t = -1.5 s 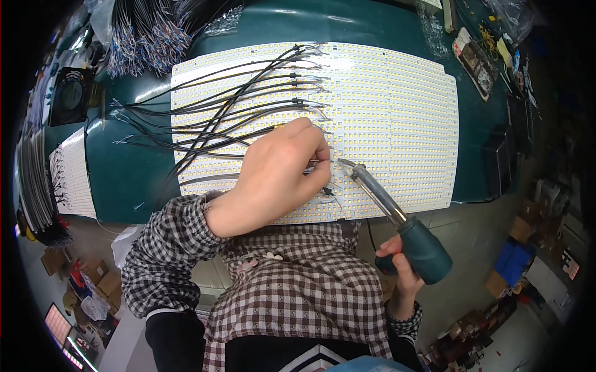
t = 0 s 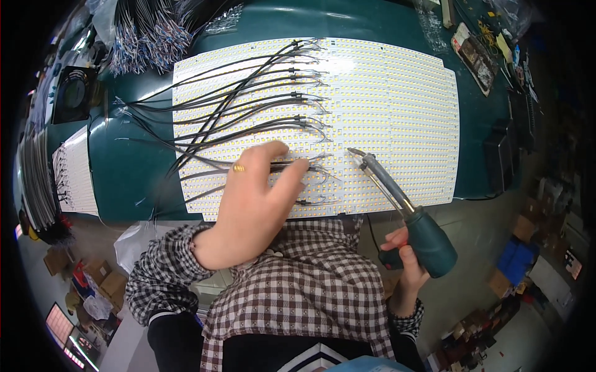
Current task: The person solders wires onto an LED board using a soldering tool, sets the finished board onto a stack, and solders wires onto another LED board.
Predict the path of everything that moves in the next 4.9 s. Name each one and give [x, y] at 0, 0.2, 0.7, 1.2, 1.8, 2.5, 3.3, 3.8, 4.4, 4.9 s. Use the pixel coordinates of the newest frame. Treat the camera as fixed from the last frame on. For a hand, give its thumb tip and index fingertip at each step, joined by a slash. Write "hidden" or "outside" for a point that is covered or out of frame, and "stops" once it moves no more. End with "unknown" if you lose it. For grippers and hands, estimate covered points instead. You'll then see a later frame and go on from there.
left hand: [297, 186]/[306, 162] [298, 187]/[314, 167] [303, 169]/[308, 161] [301, 169]/[307, 161] [319, 163]/[315, 156] [298, 168]/[306, 157] [314, 154]/[311, 148] stops
right hand: [403, 247]/[398, 237] [405, 249]/[402, 235] [411, 246]/[410, 219] [408, 245]/[406, 224] [406, 246]/[409, 219] [407, 247]/[410, 220] [406, 246]/[407, 221] [391, 245]/[388, 237] [386, 241]/[385, 235] [392, 245]/[388, 238]

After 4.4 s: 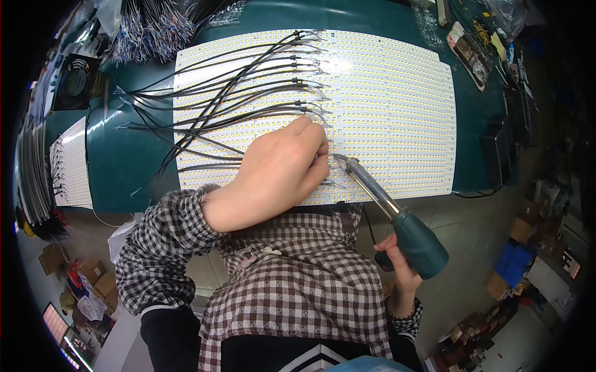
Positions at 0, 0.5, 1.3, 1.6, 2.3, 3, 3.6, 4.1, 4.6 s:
green soldering gun: [412, 232] [416, 233] [421, 230] [426, 231] [428, 228] [430, 227] [425, 234] [414, 236] [411, 235]
left hand: [319, 159]/[316, 152] [319, 159]/[316, 152] [317, 176]/[317, 163] [311, 179]/[320, 172] [307, 180]/[331, 163] [317, 168]/[316, 160] [320, 164]/[317, 158] stops
right hand: [387, 246]/[386, 240] [393, 250]/[389, 243] [402, 247]/[396, 231] [405, 247]/[405, 228] [413, 242]/[409, 219] [416, 243]/[416, 215] [406, 253]/[405, 230] [394, 253]/[389, 246] [391, 251]/[387, 244]

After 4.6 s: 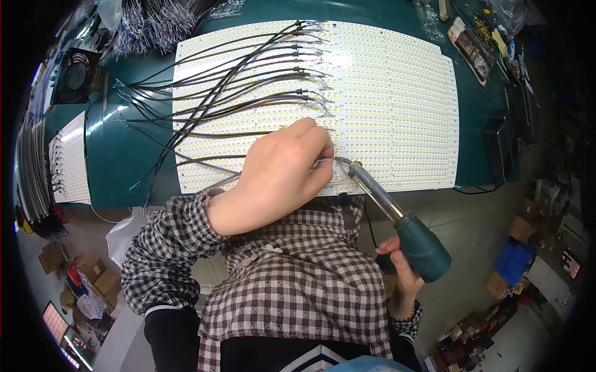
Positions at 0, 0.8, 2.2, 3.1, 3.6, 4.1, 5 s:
green soldering gun: [413, 235] [420, 234] [422, 237] [410, 246] [406, 248] [409, 252] [474, 183]
left hand: [322, 161]/[321, 155] [321, 158]/[320, 149] [319, 165]/[317, 158] [317, 171]/[318, 165] [316, 176]/[316, 169] unknown
right hand: [392, 252]/[389, 245] [398, 251]/[395, 241] [402, 253]/[404, 228] [389, 262]/[387, 253] [386, 264]/[383, 256] [389, 268]/[385, 257] [479, 198]/[460, 174]

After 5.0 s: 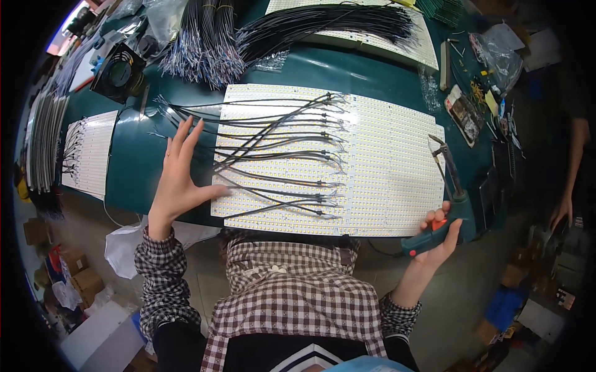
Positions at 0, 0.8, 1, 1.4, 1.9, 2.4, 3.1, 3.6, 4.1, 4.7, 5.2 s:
green soldering gun: [456, 210] [455, 205] [454, 204] [453, 205] [463, 200] [460, 191] [455, 194] [454, 196] [456, 199] [462, 198] [461, 195]
white LED board with soldered wires: [332, 160] [332, 160] [329, 162] [317, 168] [297, 165] [285, 166] [201, 196] [62, 188] [78, 155] [98, 157] [92, 159]
left hand: [223, 186]/[203, 121] [217, 221]/[225, 158] [201, 209]/[216, 154] [181, 212]/[204, 177] [178, 216]/[165, 205] [182, 214]/[182, 206] [156, 239]/[148, 219] unknown
right hand: [461, 222]/[444, 204] [458, 212]/[441, 195] [456, 211]/[439, 195] [455, 209]/[438, 194] [470, 203]/[454, 187] [468, 194]/[452, 180] [467, 189]/[452, 174] [468, 187]/[455, 174] [472, 188]/[456, 181] [475, 190]/[460, 181] [473, 194]/[458, 181]

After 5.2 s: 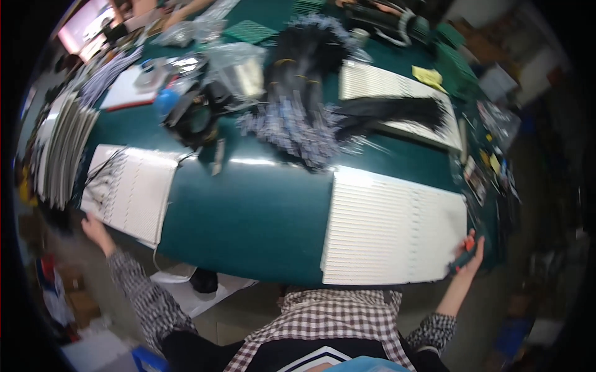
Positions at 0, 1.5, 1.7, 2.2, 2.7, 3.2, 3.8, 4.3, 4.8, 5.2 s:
white LED board with soldered wires: [129, 192] [178, 171] stops
small bunch of black wires: hidden hidden hidden hidden hidden hidden [406, 112] [404, 96] [409, 93] [441, 47]
left hand: [90, 210]/[90, 214] [411, 108]/[403, 92] [407, 105]/[401, 97] [407, 71]/[392, 72] [404, 80]/[391, 79] [417, 80]/[402, 76] [417, 116]/[415, 103] [413, 97]/[408, 92] [424, 99]/[413, 95] [437, 52]/[432, 45]
right hand: [483, 238]/[473, 230] [488, 250]/[478, 240] [482, 244]/[470, 235] [480, 242]/[468, 233] [482, 243]/[470, 233] [481, 242]/[470, 233] stops

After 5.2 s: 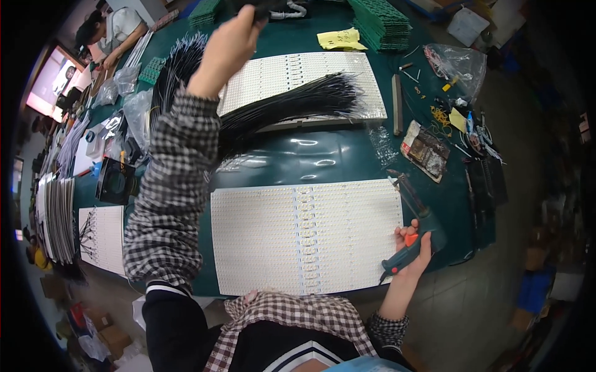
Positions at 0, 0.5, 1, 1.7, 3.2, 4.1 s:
green soldering gun: [426, 227] [426, 224] [428, 222] [458, 233] [354, 213] [357, 219]
small bunch of black wires: [247, 17] [255, 85] [273, 181] [245, 245] stops
single black wire: hidden hidden hidden [267, 208] [281, 238] [280, 241]
left hand: [264, 21]/[256, 16] outside [257, 194]/[255, 177] [264, 215]/[270, 205] [299, 240]/[298, 236] [301, 236]/[301, 234]
right hand: [430, 233]/[415, 222] [430, 229]/[415, 219] [433, 228]/[418, 217] [463, 240]/[443, 223] [319, 239]/[331, 209] [321, 244]/[334, 214]

